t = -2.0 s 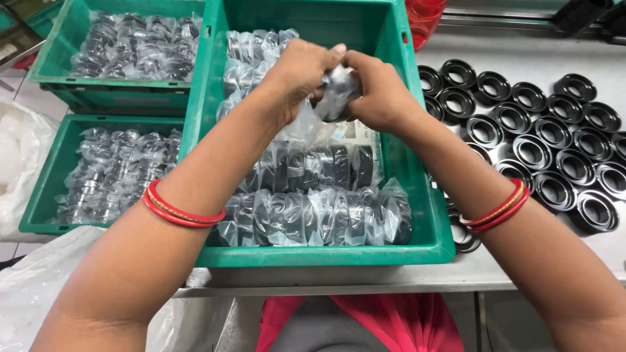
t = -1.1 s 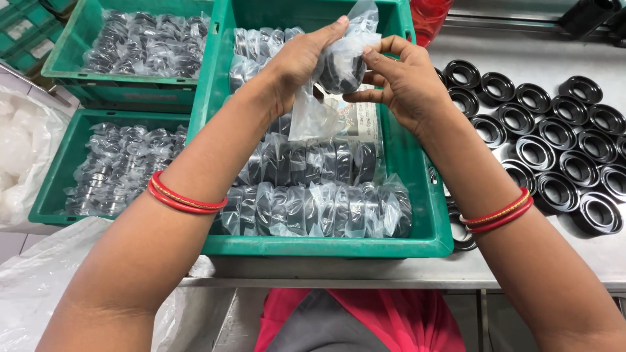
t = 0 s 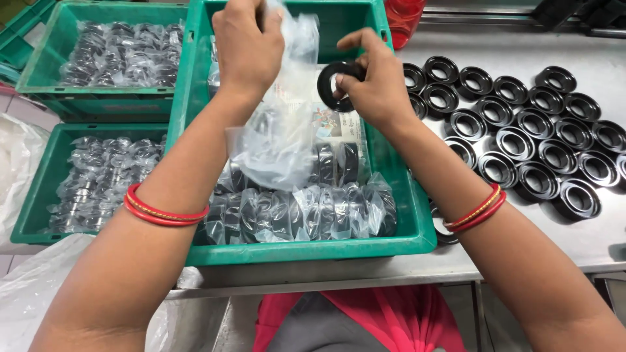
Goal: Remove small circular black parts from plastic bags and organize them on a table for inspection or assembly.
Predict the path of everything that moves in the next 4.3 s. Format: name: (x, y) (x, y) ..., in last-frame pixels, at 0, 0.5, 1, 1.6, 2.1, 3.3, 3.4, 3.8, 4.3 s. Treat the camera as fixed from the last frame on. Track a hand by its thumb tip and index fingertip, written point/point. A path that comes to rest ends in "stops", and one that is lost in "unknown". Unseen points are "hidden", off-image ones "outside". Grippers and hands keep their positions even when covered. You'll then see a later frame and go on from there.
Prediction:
black metal ring: (339, 86) (559, 141) (519, 209) stops
black metal ring: (349, 163) (349, 163) (349, 163) (348, 161) (355, 87) (314, 116) (314, 121) (353, 99) (602, 200)
bunch of clear plastic bags: (279, 122) (272, 154) (272, 154) (304, 105) (298, 107) (294, 97) (296, 95) (300, 85) (320, 108)
left hand: (278, 9)/(265, 20) (297, 90)/(296, 86) (304, 162)/(324, 124) (299, 63)/(306, 53) (314, 50)/(304, 59) (316, 62)/(310, 65) (314, 59)/(305, 62) (303, 10)/(266, 42) (339, 79)/(307, 58)
right hand: (337, 84)/(340, 53) (579, 133)/(605, 98) (507, 217)/(522, 195) (348, 163)/(344, 129) (360, 83)/(368, 51) (322, 86)/(322, 73) (320, 102)/(321, 78) (356, 79)/(356, 58) (572, 191)/(602, 161)

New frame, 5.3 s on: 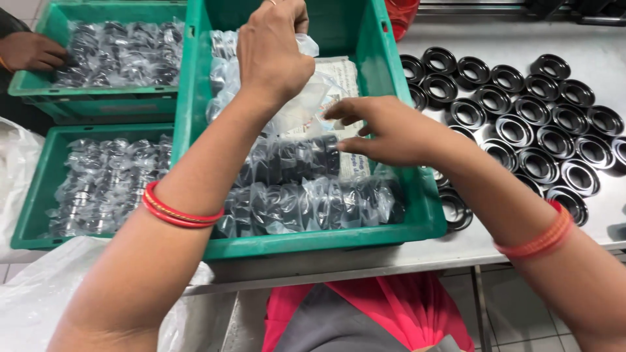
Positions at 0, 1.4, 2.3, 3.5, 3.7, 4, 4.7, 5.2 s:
black metal ring: (331, 156) (330, 115) hidden (313, 124) (333, 94) (493, 82) (502, 115) (510, 145)
bunch of clear plastic bags: (293, 98) (280, 112) (295, 116) (292, 79) (285, 74) (286, 91) (289, 105) (294, 107)
left hand: (292, 51)/(290, 36) (309, 77)/(298, 69) (318, 106)/(326, 68) (298, 25)/(274, 26) (286, 20)/(265, 14) (292, 44)/(289, 24) (326, 67)/(307, 36) (302, 73)/(310, 44)
right hand: (339, 146)/(328, 114) (336, 76)/(350, 81) (339, 67)/(349, 85) (319, 139)/(323, 131) (338, 80)/(329, 96) (493, 88)/(491, 87) (385, 107)/(381, 93) (358, 152)/(353, 139)

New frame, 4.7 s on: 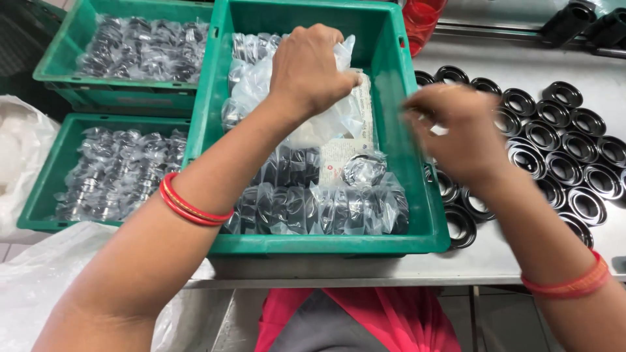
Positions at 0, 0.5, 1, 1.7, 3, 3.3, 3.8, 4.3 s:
black metal ring: (519, 137) (526, 165) (526, 165) (526, 165) (526, 165) (526, 165) hidden hidden
black metal ring: (363, 171) (363, 172) (351, 121) hidden (351, 74) (355, 86) (461, 66) (491, 124)
bunch of clear plastic bags: (313, 108) (317, 110) (318, 133) (317, 104) (301, 77) (310, 88) (292, 102) (326, 78)
left hand: (353, 75)/(338, 44) (328, 78)/(338, 52) (353, 127)/(343, 87) (350, 63)/(337, 68) (321, 19)/(316, 13) (317, 42)/(300, 35) (319, 69)/(306, 57) (330, 42)/(308, 42)
right hand: (406, 118)/(404, 105) (372, 160)/(368, 147) (365, 108)/(360, 96) (353, 82)/(365, 67) (350, 87)/(353, 77) (353, 88)/(352, 85) (459, 47)/(461, 52) (473, 133)/(489, 126)

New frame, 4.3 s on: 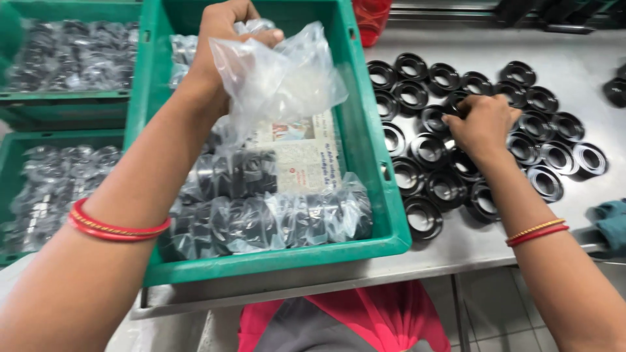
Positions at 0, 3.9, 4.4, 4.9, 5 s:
bunch of clear plastic bags: (279, 78) (113, 324) (152, 308) (182, 319) (180, 316)
left hand: (281, 38)/(258, 40) outside/(15, 344) (176, 322)/(163, 313) outside/(170, 351) outside

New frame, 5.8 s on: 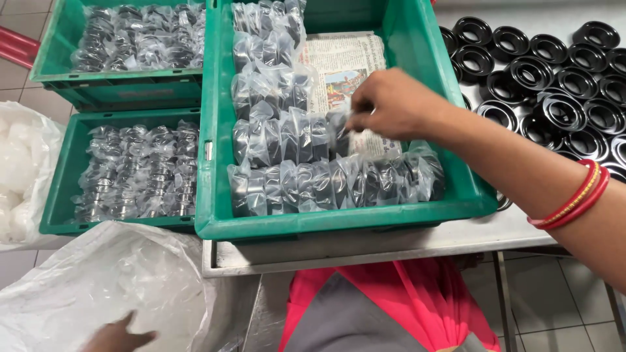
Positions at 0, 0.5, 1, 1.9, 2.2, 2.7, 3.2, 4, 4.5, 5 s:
black metal ring: (339, 134) (359, 111) (363, 72) (336, 60) (336, 64) (346, 95) (365, 79) (512, 127) (516, 122) (520, 117)
black metal ring: (319, 137) (319, 137) (319, 137) (319, 137) (319, 137) (319, 137) (319, 137) (324, 160) (342, 99) (360, 104)
clear plastic bag: (339, 127) (358, 99) (362, 46) (340, 55) (349, 58) (350, 56) (319, 12) hidden hidden hidden
clear plastic bag: hidden hidden hidden hidden hidden hidden hidden (314, 167) (333, 84) (350, 79)
left hand: (156, 335)/(132, 312) (334, 103)/(313, 77) (394, 43)/(393, 51) (323, 22)/(343, 58) (321, 28)/(339, 61) (325, 49)/(325, 44) (314, 2)/(288, 1) (318, 170)/(321, 148) (333, 65)/(316, 64) (343, 47)/(328, 43)
right hand: (349, 127)/(358, 118) (372, 87)/(372, 79) (398, 35)/(401, 9) (360, 61)/(361, 67) (374, 52)/(369, 60) (352, 84)/(347, 58) (366, 82)/(379, 44) (504, 142)/(517, 120) (421, 99)/(419, 87) (343, 108)/(339, 62)

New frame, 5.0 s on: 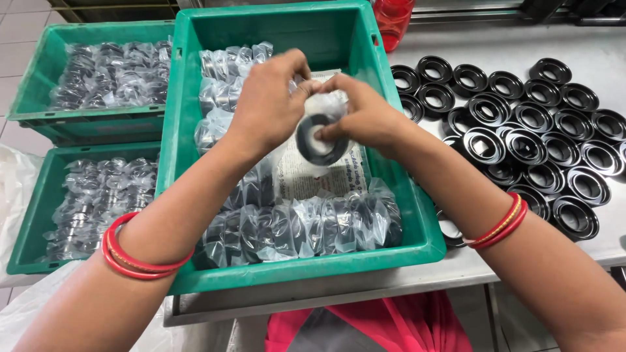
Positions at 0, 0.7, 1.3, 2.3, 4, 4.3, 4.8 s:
black metal ring: (322, 139) (341, 106) (363, 107) (550, 302) (494, 322) (514, 321) (512, 316)
clear plastic bag: (324, 110) (334, 80) (280, 53) hidden hidden hidden hidden
left hand: (314, 81)/(300, 78) (319, 82)/(308, 85) (272, 63)/(257, 72) (440, 351)/(438, 319) (425, 333)/(430, 326) (456, 350)/(461, 320) (449, 344)/(452, 322)
right hand: (319, 136)/(314, 93) (329, 101)/(336, 73) (337, 103)/(346, 72) (541, 330)/(564, 288) (489, 333)/(474, 294) (484, 330)/(473, 292) (491, 336)/(478, 286)

